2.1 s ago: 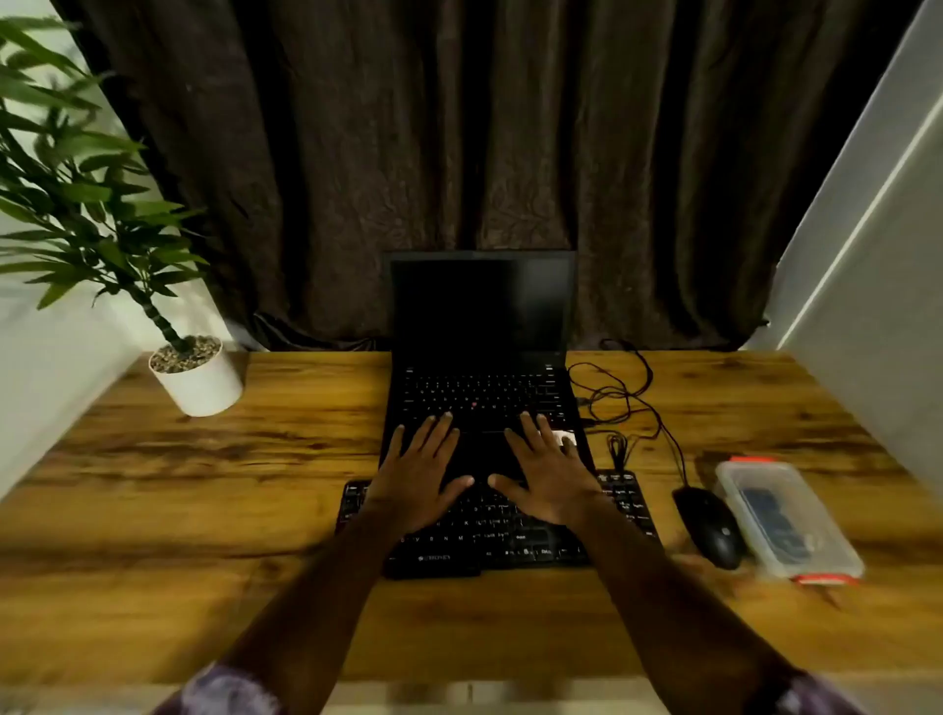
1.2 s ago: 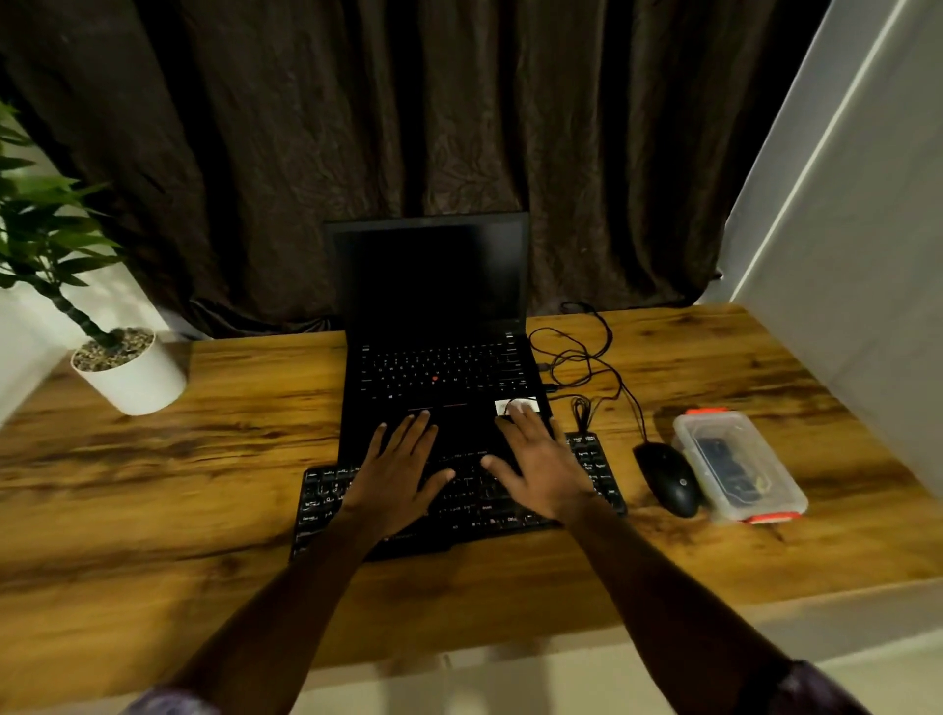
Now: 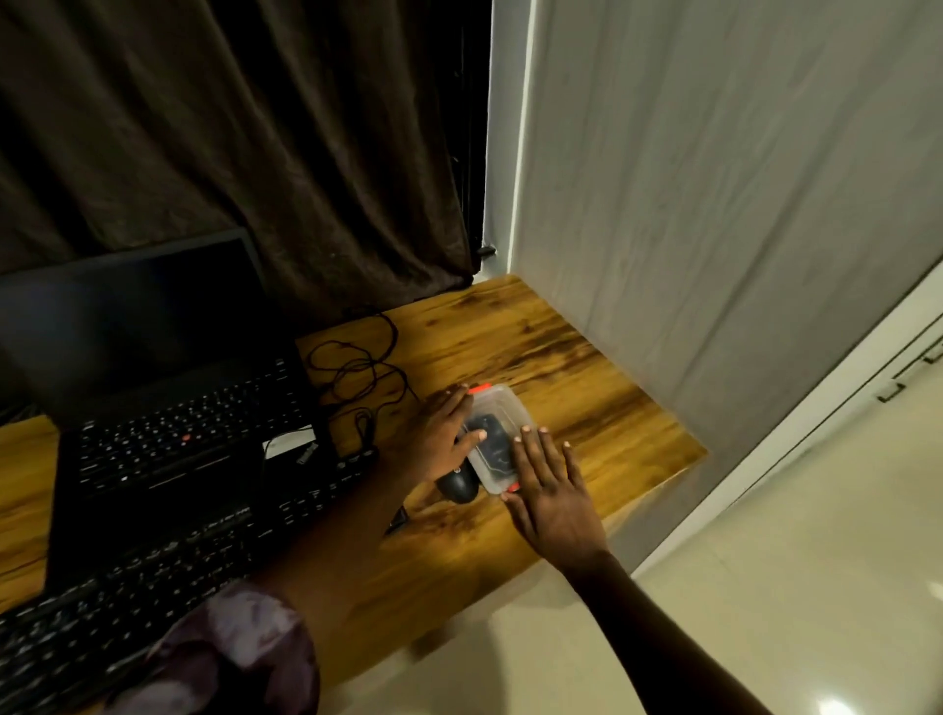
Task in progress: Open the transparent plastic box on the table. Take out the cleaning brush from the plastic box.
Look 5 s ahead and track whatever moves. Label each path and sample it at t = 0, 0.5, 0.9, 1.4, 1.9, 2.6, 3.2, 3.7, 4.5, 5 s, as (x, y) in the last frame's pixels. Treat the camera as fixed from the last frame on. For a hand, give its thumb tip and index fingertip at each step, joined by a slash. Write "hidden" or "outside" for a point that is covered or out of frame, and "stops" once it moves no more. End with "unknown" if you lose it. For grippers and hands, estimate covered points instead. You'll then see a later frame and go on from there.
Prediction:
transparent plastic box lid: (501, 435) (501, 435) (502, 439) (496, 439) (494, 433) (567, 416) (562, 426) (553, 418) (565, 427) (565, 427)
black cleaning brush: (494, 442) (494, 442) (494, 442) (494, 442) (494, 442) (494, 442) (502, 449) (504, 445) (443, 415) (391, 447)
left hand: (488, 428)/(467, 393) (483, 426)/(469, 387) (469, 389)/(467, 407) (459, 389)/(454, 398) (436, 372)/(451, 389) (479, 405)/(482, 407) (519, 462)/(485, 411) (521, 467)/(496, 412) (459, 445)/(408, 375) (399, 474)/(377, 422)
right hand: (507, 493)/(521, 440) (508, 498)/(530, 444) (486, 504)/(557, 430) (479, 489)/(561, 427) (483, 483)/(521, 423) (611, 411)/(562, 424) (621, 423)/(627, 428) (577, 409)/(583, 396) (454, 418)/(439, 413) (395, 443)/(385, 447)

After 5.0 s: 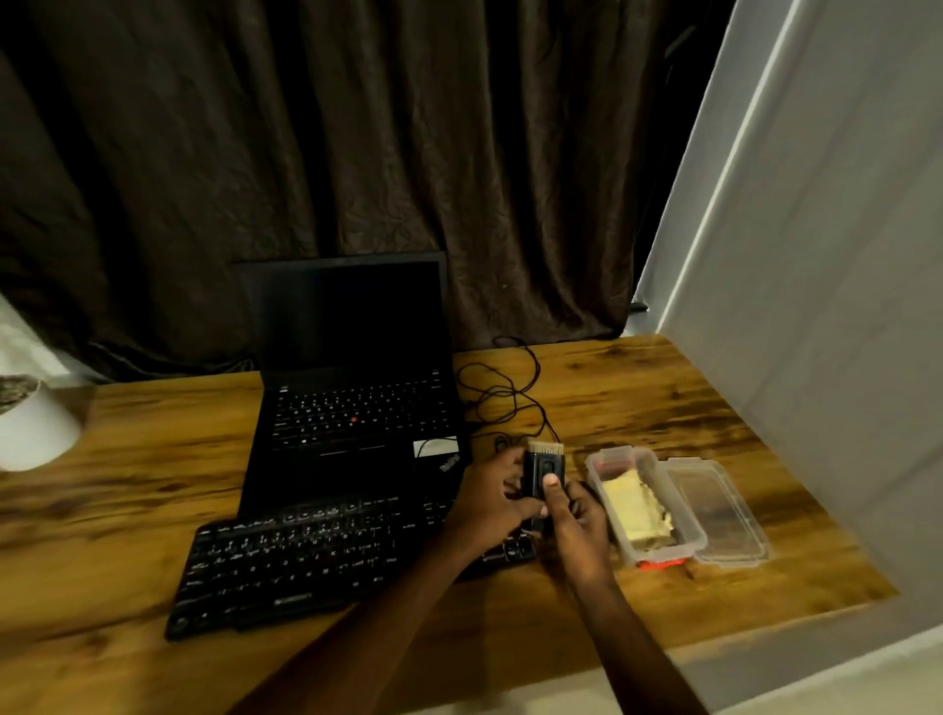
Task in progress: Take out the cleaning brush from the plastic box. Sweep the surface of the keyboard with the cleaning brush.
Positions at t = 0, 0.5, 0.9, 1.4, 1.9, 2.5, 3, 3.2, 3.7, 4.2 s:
black cleaning brush: (544, 481) (468, 467) (382, 471) (247, 482) (175, 505) (188, 504) (189, 507) (178, 512) (190, 504) (204, 501)
left hand: (546, 509)/(531, 453) (475, 498)/(456, 447) (357, 489)/(354, 474) (174, 566)/(174, 555) (158, 574)/(178, 569) (173, 574)/(181, 565) (161, 580)/(183, 553) (167, 580)/(183, 554) (159, 583)/(181, 552) (153, 586)/(182, 553)
right hand: (550, 478)/(535, 479) (474, 472)/(463, 471) (394, 487)/(394, 473) (266, 482)/(272, 464) (192, 509)/(188, 483) (208, 507)/(192, 478) (212, 502)/(189, 479) (198, 502)/(182, 478) (211, 500)/(193, 476) (224, 496)/(204, 471)

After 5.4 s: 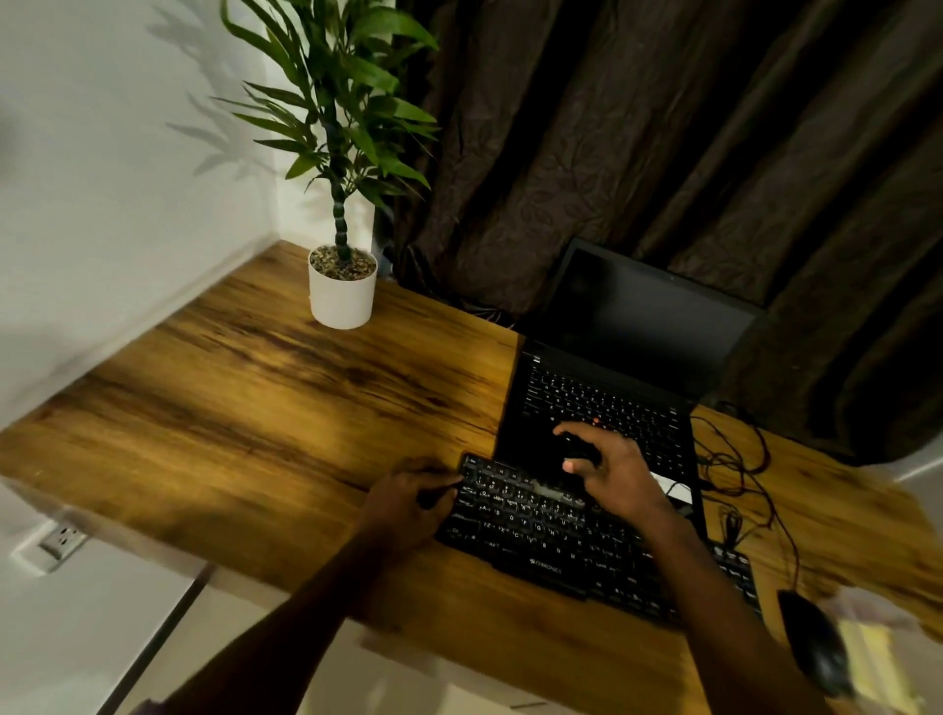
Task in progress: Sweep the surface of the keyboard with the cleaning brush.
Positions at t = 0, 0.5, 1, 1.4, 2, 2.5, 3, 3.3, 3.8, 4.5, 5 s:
black cleaning brush: (570, 464) (591, 472) (604, 478) (603, 478) (646, 495) (662, 500) (662, 514) (639, 506) (631, 505) (604, 495) (581, 483)
right hand: (569, 466)/(554, 433) (598, 479)/(584, 449) (611, 485)/(597, 455) (614, 483)/(599, 454) (657, 499)/(641, 470) (671, 505)/(658, 476) (672, 514)/(659, 485) (648, 512)/(633, 479) (639, 508)/(625, 475) (615, 500)/(600, 467) (589, 488)/(574, 456)

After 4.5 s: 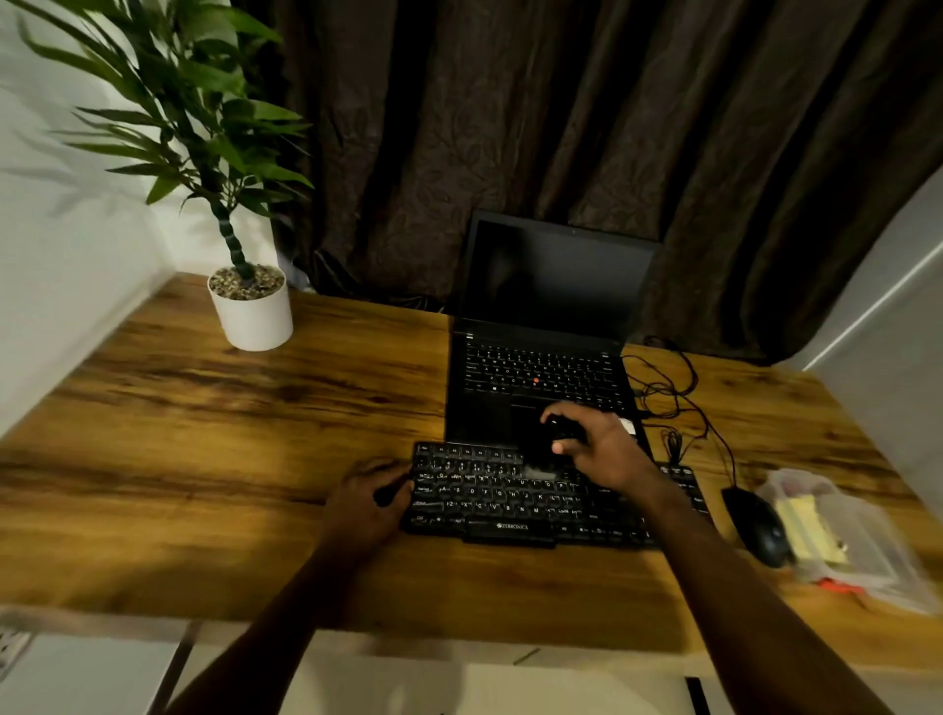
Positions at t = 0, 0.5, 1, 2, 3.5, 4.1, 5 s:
black cleaning brush: (550, 445) (526, 440) (510, 441) (465, 436) (429, 432) (438, 421) (449, 441)
left hand: (409, 484)/(410, 461) (410, 482)/(412, 464) (410, 483)/(412, 464) (411, 483)/(413, 465) (411, 482)/(412, 463) (411, 481)/(413, 463) (436, 523)/(410, 467)
right hand: (561, 447)/(540, 421) (535, 443)/(515, 417) (519, 442)/(498, 416) (465, 438)/(450, 409) (421, 434)/(409, 398) (441, 420)/(423, 393) (443, 443)/(429, 411)

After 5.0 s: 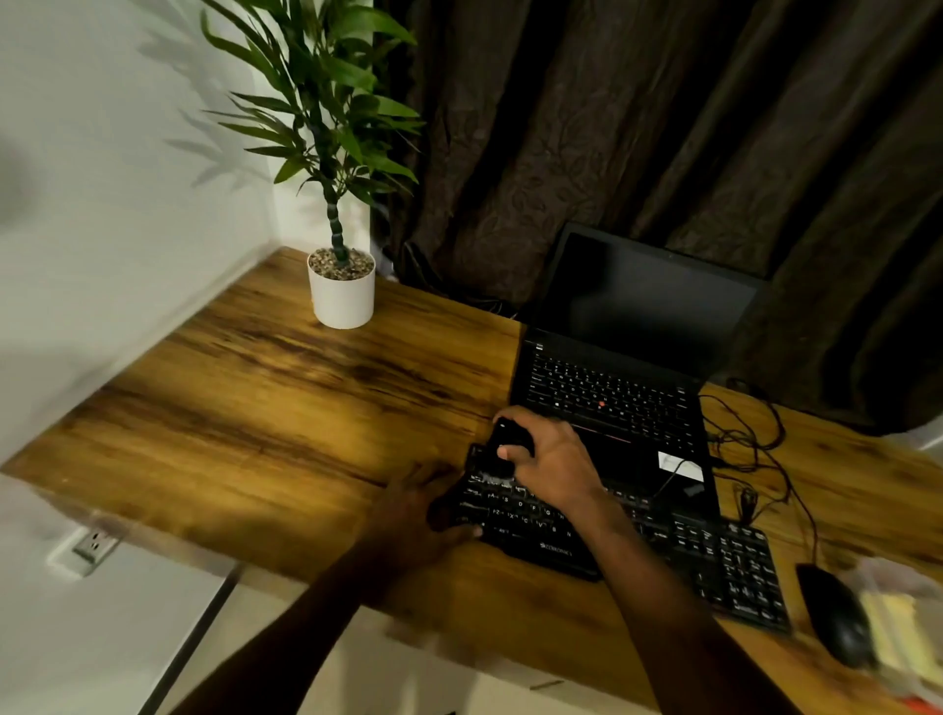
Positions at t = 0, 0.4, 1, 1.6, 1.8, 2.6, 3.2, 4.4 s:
black cleaning brush: (505, 450) (509, 454) (524, 457) (525, 460) (541, 467) (573, 473) (591, 481) (652, 498)
left hand: (479, 528)/(462, 467) (481, 539)/(459, 479) (484, 532)/(463, 484) (484, 532)/(459, 486) (484, 532)/(458, 487) (485, 534)/(460, 491) stops
right hand: (499, 451)/(491, 416) (510, 452)/(502, 420) (527, 457)/(518, 430) (529, 458)/(517, 431) (546, 466)/(532, 438) (574, 473)/(563, 442) (595, 482)/(584, 448) (661, 499)/(647, 468)

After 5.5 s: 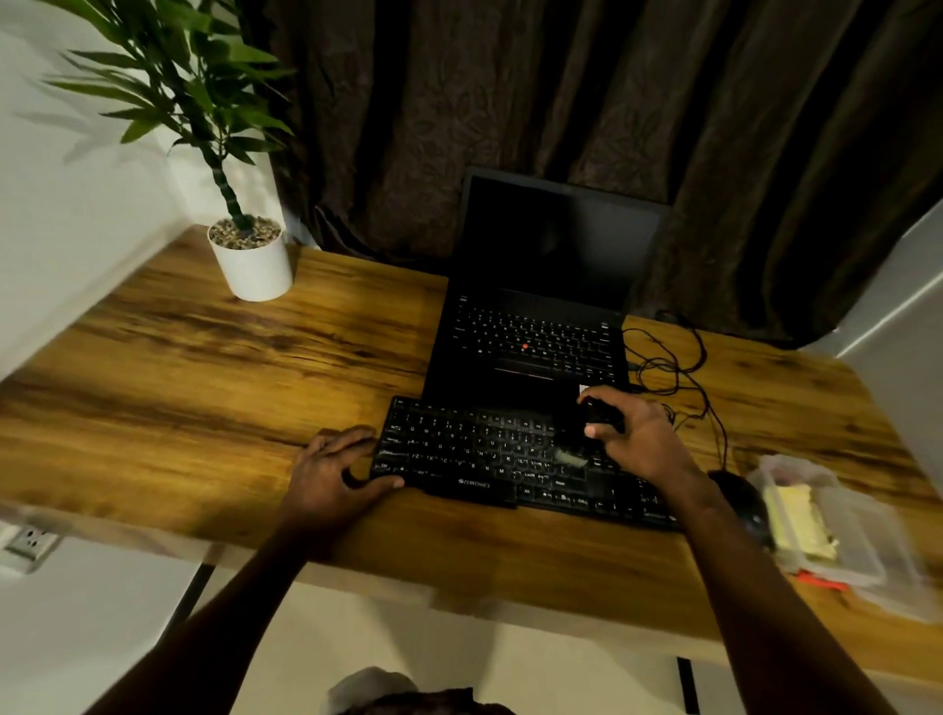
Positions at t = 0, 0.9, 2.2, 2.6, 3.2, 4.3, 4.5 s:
black cleaning brush: (584, 431) (573, 425) (575, 438) (592, 443) (571, 442) (552, 439) (522, 435)
right hand: (590, 431)/(577, 399) (582, 424)/(570, 397) (581, 444)/(562, 405) (594, 446)/(580, 408) (575, 447)/(562, 407) (551, 443)/(540, 405) (518, 436)/(509, 397)

